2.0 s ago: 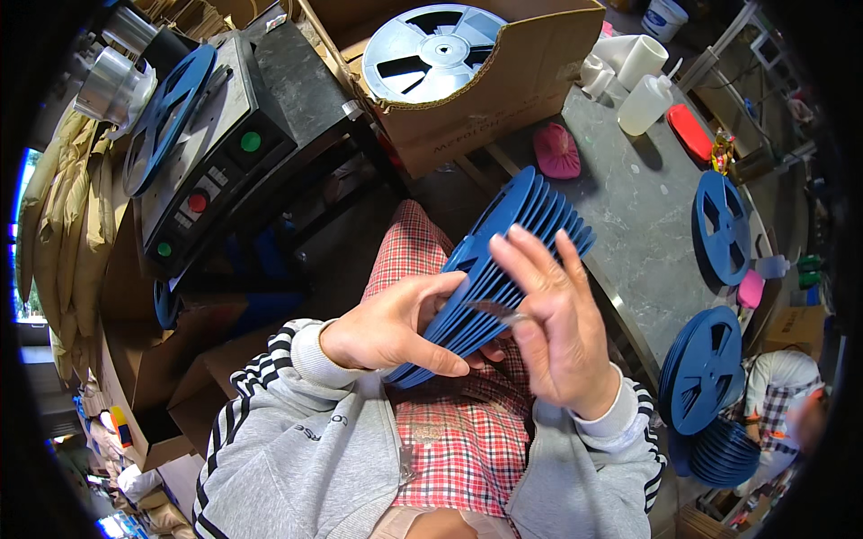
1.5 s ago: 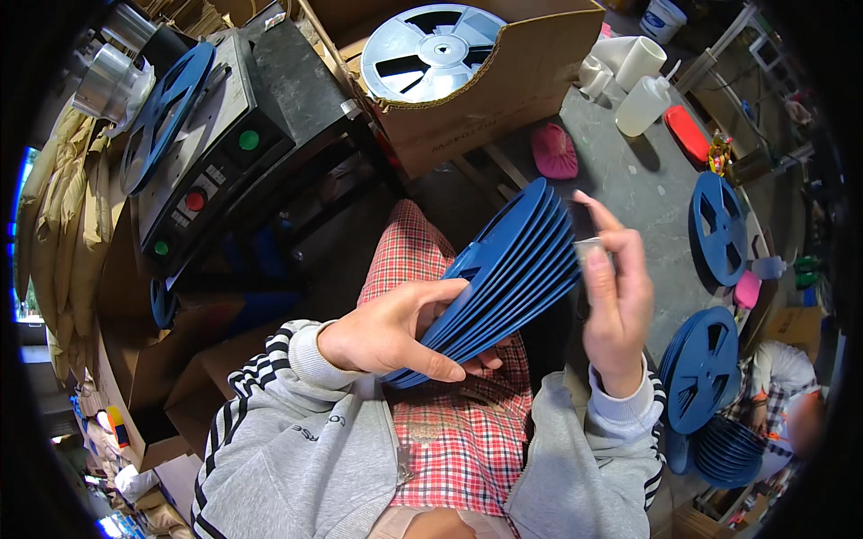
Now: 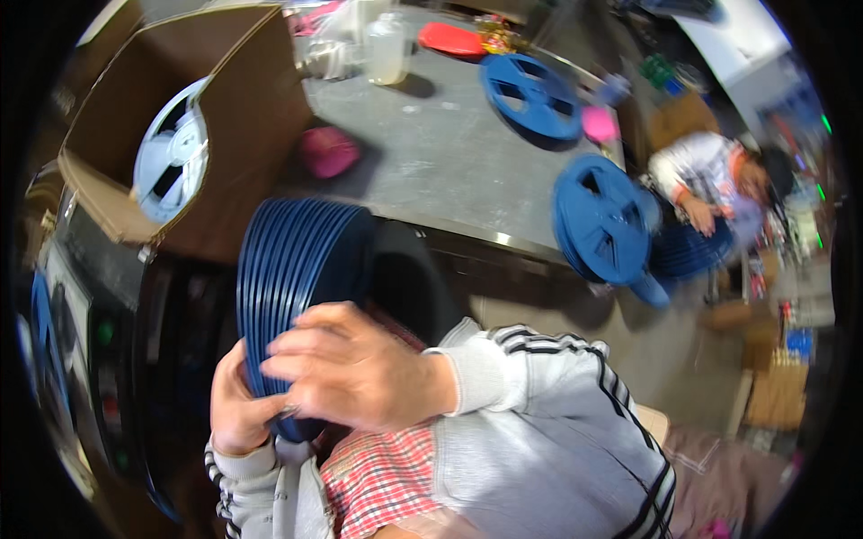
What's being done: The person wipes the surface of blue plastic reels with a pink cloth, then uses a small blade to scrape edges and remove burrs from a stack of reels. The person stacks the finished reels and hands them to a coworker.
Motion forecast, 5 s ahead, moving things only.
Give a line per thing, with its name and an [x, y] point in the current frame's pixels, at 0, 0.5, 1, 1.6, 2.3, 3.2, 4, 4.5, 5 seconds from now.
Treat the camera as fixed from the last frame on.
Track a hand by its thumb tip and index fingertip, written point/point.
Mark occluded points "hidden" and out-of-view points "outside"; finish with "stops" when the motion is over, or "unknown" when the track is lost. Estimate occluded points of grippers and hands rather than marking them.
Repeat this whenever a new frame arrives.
thick stack of blue reels: [305, 303] [369, 303] [301, 321] [352, 269] [312, 288] [360, 203] [379, 193] [399, 157] [403, 145]
small white-handled blade: hidden hidden [449, 202] [476, 189] [476, 189] hidden hidden hidden hidden
left hand: [301, 401]/[281, 335] [289, 395]/[271, 330] [266, 381]/[256, 340] [256, 380]/[261, 335] [228, 381]/[229, 342] [264, 247]/[277, 225] [306, 217]/[311, 211] [327, 188]/[333, 186] [339, 184]/[334, 181]
right hand: [304, 413]/[309, 396] [299, 375]/[308, 362] [454, 203]/[454, 196] [441, 195]/[404, 161] [551, 235]/[574, 228] [486, 202]/[465, 194] [480, 170]/[454, 177] [499, 122]/[517, 102] [507, 114]/[511, 109]

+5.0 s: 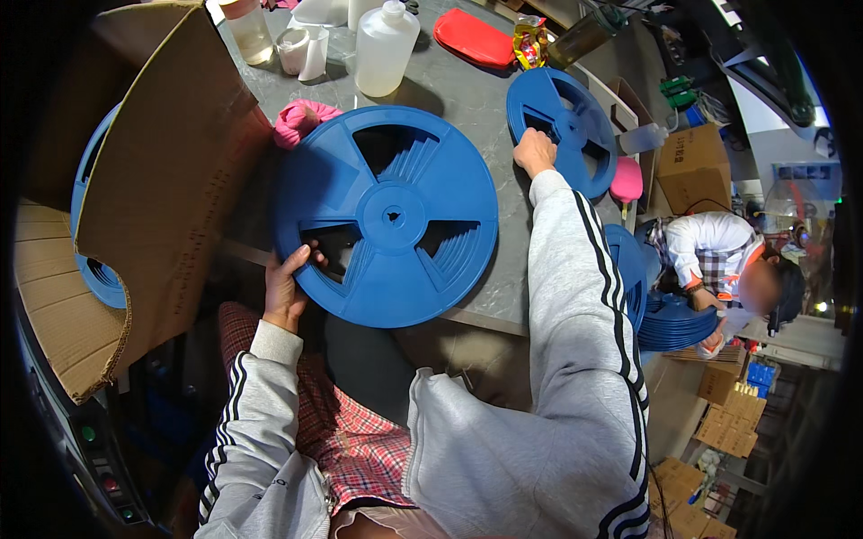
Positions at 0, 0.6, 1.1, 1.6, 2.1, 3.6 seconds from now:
thick stack of blue reels: [388, 216] [468, 311] stops
thin stack of blue reels: [564, 131] [561, 92] [408, 361] outside outside [242, 485]
left hand: [305, 245]/[300, 231] [302, 230]/[258, 204] [480, 477]/[477, 434] outside/[354, 537] outside outside
right hand: [523, 145]/[529, 139] [546, 158]/[566, 174] [388, 461]/[409, 407] outside outside [332, 371]/[303, 374]

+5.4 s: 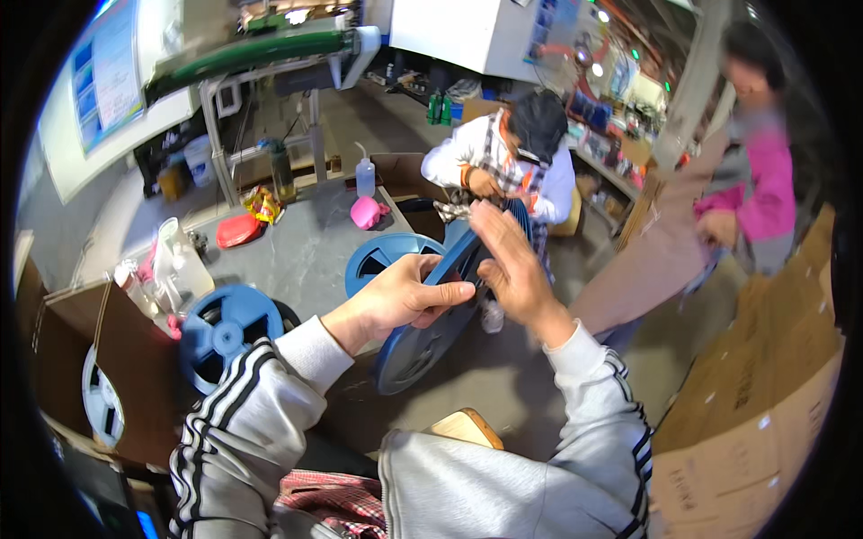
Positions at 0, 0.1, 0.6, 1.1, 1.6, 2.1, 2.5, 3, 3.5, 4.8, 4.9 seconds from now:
thin stack of blue reels: [434, 310] [440, 324] [529, 295] [529, 306] [518, 306] [514, 309] [501, 310] [487, 307] [461, 284] [308, 241] [309, 244]
left hand: [471, 287]/[452, 295] [465, 274]/[463, 291] [548, 247]/[554, 264] [565, 256]/[570, 266] [556, 270]/[558, 272] [551, 282]/[552, 282] [542, 281]/[544, 280] [519, 271]/[523, 277] [510, 275]/[505, 271] [207, 375]/[189, 389] [209, 378]/[190, 394]
right hand: [474, 266]/[474, 217] [476, 277]/[480, 231] [563, 320]/[560, 313] [573, 316]/[563, 305] [564, 316]/[552, 308] [561, 319]/[547, 312] [556, 318]/[541, 313] [537, 309]/[528, 314] [465, 317]/[484, 279] [357, 233]/[349, 237] [358, 241]/[348, 245]

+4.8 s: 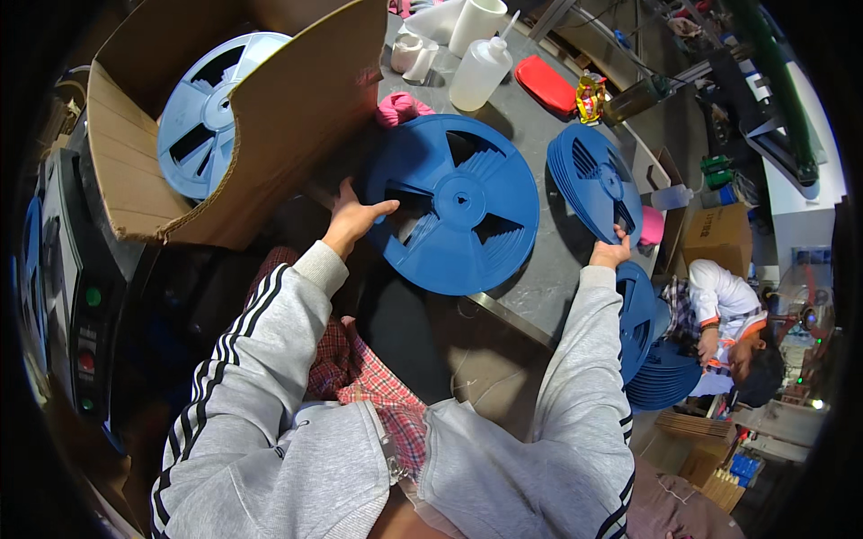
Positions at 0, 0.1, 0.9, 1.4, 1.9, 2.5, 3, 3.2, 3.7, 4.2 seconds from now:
thick stack of blue reels: [453, 203] [455, 203] [459, 205] [480, 232] [266, 345] [258, 299] [276, 294] [275, 298] [276, 304] [272, 332]
bundled pink cloth: [402, 110] [402, 110] [402, 110] [402, 110] [402, 110] [417, 110] [429, 149] stops
translucent white squeeze bottle: [480, 74] [480, 74] [480, 74] [480, 74] [480, 74] [480, 74] [480, 74] [483, 73] [490, 196] [453, 248]
left hand: [393, 201]/[347, 179] [391, 204]/[343, 182] [391, 194]/[378, 190] [389, 210]/[400, 209] [225, 374]/[238, 376] [216, 377]/[231, 376] [223, 370]/[238, 368] [225, 380]/[240, 375] [239, 378]/[245, 381] [235, 390]/[244, 393]
right hand: [629, 235]/[623, 233] [620, 239]/[613, 233] [373, 248]/[394, 220] [396, 256]/[411, 224] [436, 190]/[448, 176] [423, 130]/[435, 102] [469, 107]/[497, 105] [464, 81]/[518, 76] [477, 211]/[510, 173] [449, 250]/[467, 229]

